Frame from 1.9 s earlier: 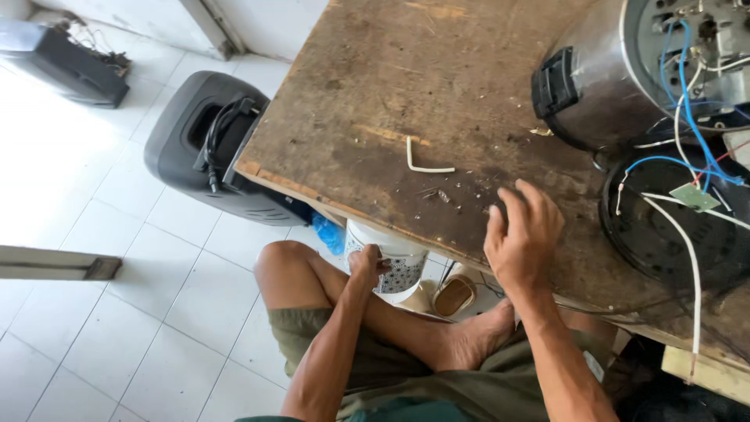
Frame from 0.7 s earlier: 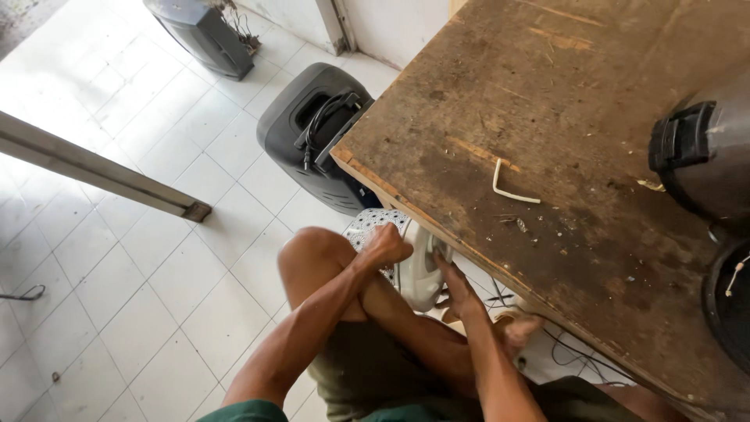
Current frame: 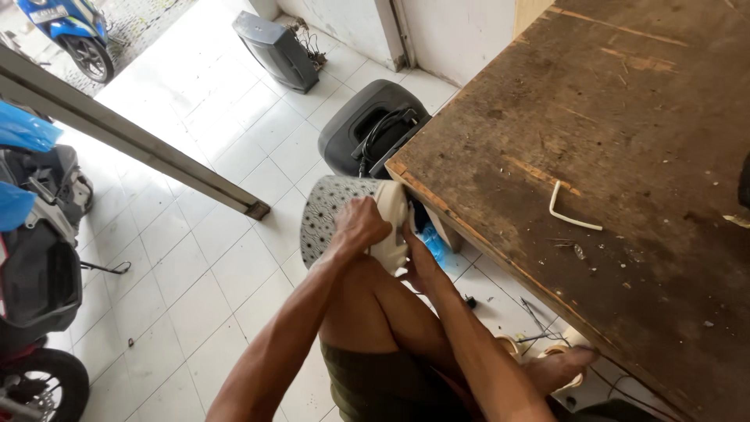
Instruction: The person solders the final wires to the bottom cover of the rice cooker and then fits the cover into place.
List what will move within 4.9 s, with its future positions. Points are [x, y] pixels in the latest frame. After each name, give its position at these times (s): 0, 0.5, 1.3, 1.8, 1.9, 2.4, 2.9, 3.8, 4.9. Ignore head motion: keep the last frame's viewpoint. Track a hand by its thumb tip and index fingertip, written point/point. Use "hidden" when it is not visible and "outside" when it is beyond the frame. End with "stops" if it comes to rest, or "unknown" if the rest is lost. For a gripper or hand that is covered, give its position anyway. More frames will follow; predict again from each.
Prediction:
floral-patterned rice cooker body: [346, 220] [321, 113] [599, 100] [628, 119] [611, 104] [583, 100] [605, 102] [572, 123] [572, 123]
round cream bottom cover: hidden hidden [493, 84] [493, 84] [493, 84] [493, 84] [493, 84] [446, 218] [483, 266]
black power cord with plug: hidden hidden [401, 126] [401, 126] [401, 126] [401, 126] [401, 126] [401, 126] [574, 311]
left hand: [384, 233]/[372, 234] [398, 161]/[386, 149] [737, 219]/[710, 174] [641, 103]/[689, 46] [593, 89]/[586, 27] [571, 131]/[561, 81] [533, 127]/[530, 91] [401, 181]/[380, 162] [414, 247]/[427, 212]
right hand: [404, 221]/[396, 236] [381, 166]/[364, 178] [663, 188]/[642, 186] [679, 174]/outside [706, 160]/outside [610, 174]/[685, 125] [671, 185]/[746, 144] [512, 276]/[505, 252] [580, 311]/[573, 278]

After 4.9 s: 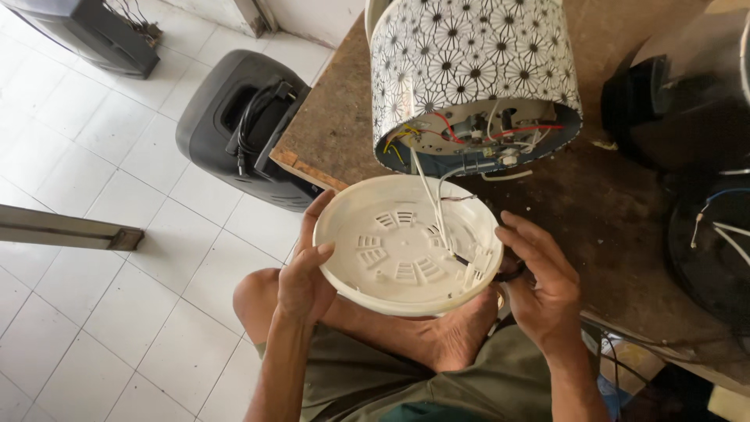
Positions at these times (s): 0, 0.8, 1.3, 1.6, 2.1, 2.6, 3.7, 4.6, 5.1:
round cream bottom cover: [408, 244] [394, 245] [421, 218] [424, 207] [421, 209] [466, 259] [453, 221] [420, 246] [435, 244]
black power cord with plug: [509, 272] [498, 274] [490, 279] [492, 281] [492, 278] [354, 259] [533, 293] [579, 283] [600, 254]
left hand: [330, 253]/[333, 203] [327, 264]/[313, 206] [363, 240]/[325, 188] [367, 225]/[334, 177] [395, 256]/[347, 202] [507, 346]/[535, 322] [424, 297]/[446, 280] [371, 282]/[400, 277] [355, 244]/[371, 230]
right hand: [510, 267]/[500, 238] [483, 277]/[483, 275] [531, 245]/[521, 236] [520, 250]/[522, 232] [518, 224]/[529, 187] [545, 225]/[535, 224] [570, 277]/[552, 303] [617, 255]/[598, 289] [626, 239]/[629, 221]

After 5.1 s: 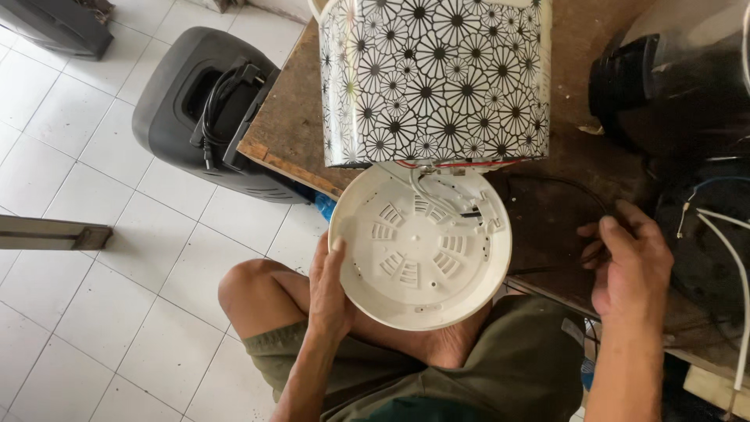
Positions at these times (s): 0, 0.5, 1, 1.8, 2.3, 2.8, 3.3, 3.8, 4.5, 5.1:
floral-patterned rice cooker body: [436, 80] [436, 80] [436, 80] [437, 62] [462, 48] [482, 31] [475, 25] [457, 30] [492, 31] [496, 39]
round cream bottom cover: [418, 244] [413, 244] [413, 244] [410, 239] [431, 243] [460, 240] [446, 209] [455, 196] [439, 197] [426, 206]
black power cord with plug: [586, 252] [582, 263] [581, 266] [536, 272] [557, 268] [603, 246] [555, 242] [550, 235] [546, 233] [576, 264]
left hand: [334, 248]/[351, 230] [388, 277]/[416, 235] [468, 350]/[473, 344] [376, 148]/[319, 81] [363, 128]/[337, 65] [368, 76]/[342, 31] [370, 96]/[341, 70] [372, 106]/[399, 110] [375, 85]/[361, 56] [361, 121]/[323, 77]
right hand: [611, 233]/[613, 213] [603, 244]/[607, 228] [535, 337]/[537, 316] [473, 287]/[492, 254] [504, 265]/[512, 221] [557, 245]/[565, 211] [503, 236]/[507, 222] [505, 217]/[508, 215] [483, 223]/[478, 222] [550, 264]/[527, 258]

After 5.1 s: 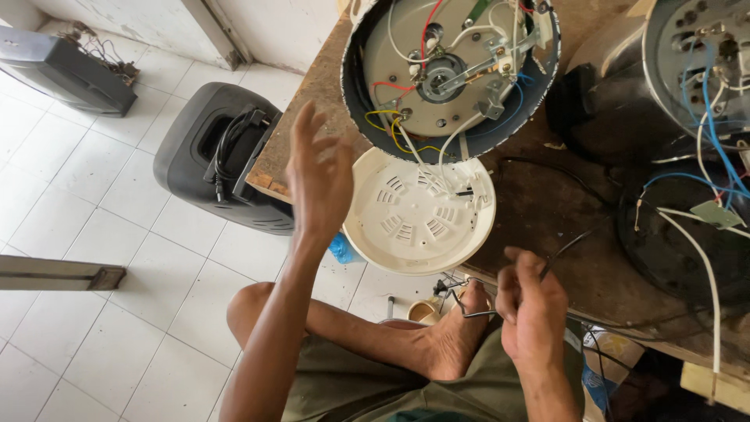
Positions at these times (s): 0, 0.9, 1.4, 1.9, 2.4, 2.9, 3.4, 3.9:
black power cord with plug: [551, 260] [567, 333] [575, 311] [586, 296] [581, 290] [577, 287] [577, 281] [587, 261]
gray test lead with alligator clip: hidden hidden hidden hidden hidden hidden [580, 349] [604, 358]
left hand: [348, 145]/[316, 112] [387, 298]/[388, 294] [257, 297]/[295, 287] [389, 369]/[406, 324] [431, 394]/[438, 412] [445, 362]/[456, 357] [442, 345]/[454, 340] [552, 375]/[544, 359]
right hand: [527, 262]/[509, 259] [587, 294]/[556, 316] [569, 321]/[550, 315] [552, 353]/[560, 341] [540, 320]/[549, 327] [508, 306]/[508, 294] [551, 329]/[536, 333] [721, 377]/[673, 369]

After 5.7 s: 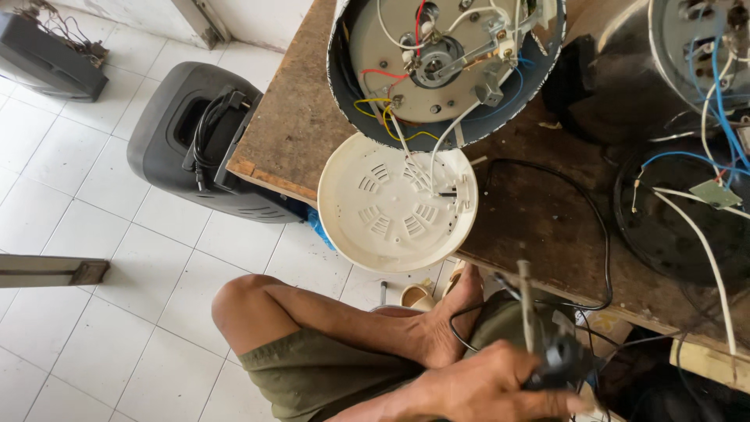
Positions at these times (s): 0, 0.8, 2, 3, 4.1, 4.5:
black power cord with plug: [607, 258] [604, 261] [596, 259] [595, 258] [609, 283] [600, 266]
gray test lead with alligator clip: [526, 305] hidden hidden [411, 317] [362, 320] [380, 326]
black test probe: hidden [536, 270] [444, 295] [458, 242] [482, 167] [490, 168]
left hand: [578, 412]/[552, 416] [481, 347]/[453, 351] [411, 293]/[421, 278] [370, 275]/[372, 265] [310, 273]/[315, 270] [327, 272]/[331, 272]
right hand: [564, 403]/[541, 386] [517, 300]/[497, 268] [440, 323]/[437, 311] [459, 269]/[457, 238] [462, 164]/[458, 154] [470, 168]/[466, 154]

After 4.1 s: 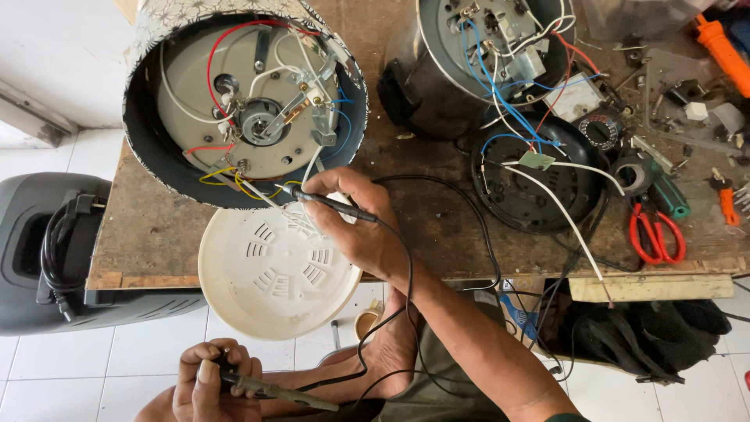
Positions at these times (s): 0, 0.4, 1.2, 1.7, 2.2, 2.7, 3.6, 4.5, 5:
black power cord with plug: [492, 258] [475, 251] [483, 247] [490, 257] [459, 253] [451, 260] [456, 256] [493, 259] [487, 257]
gray test lead with alligator clip: [287, 394] [304, 393] [295, 400] [293, 404] [281, 368] [279, 341] [292, 353] [308, 355] [306, 364]
black test probe: [334, 205] [345, 202] [296, 195] [294, 192] [309, 353] [310, 338] [317, 310] [303, 182] [300, 186]
left hand: [210, 371]/[217, 365] [228, 363]/[233, 361] [221, 367]/[229, 361] [219, 367]/[226, 363] [242, 346]/[241, 345] [235, 358]/[238, 343] [232, 355]/[228, 350] [232, 358]/[230, 348] [230, 362]/[228, 355]
right hand: [312, 210]/[308, 201] [326, 209]/[318, 196] [279, 198]/[274, 189] [277, 198]/[272, 190] [286, 390]/[277, 361] [290, 361]/[281, 345] [299, 324]/[276, 289] [294, 188]/[282, 179] [290, 192]/[278, 184]

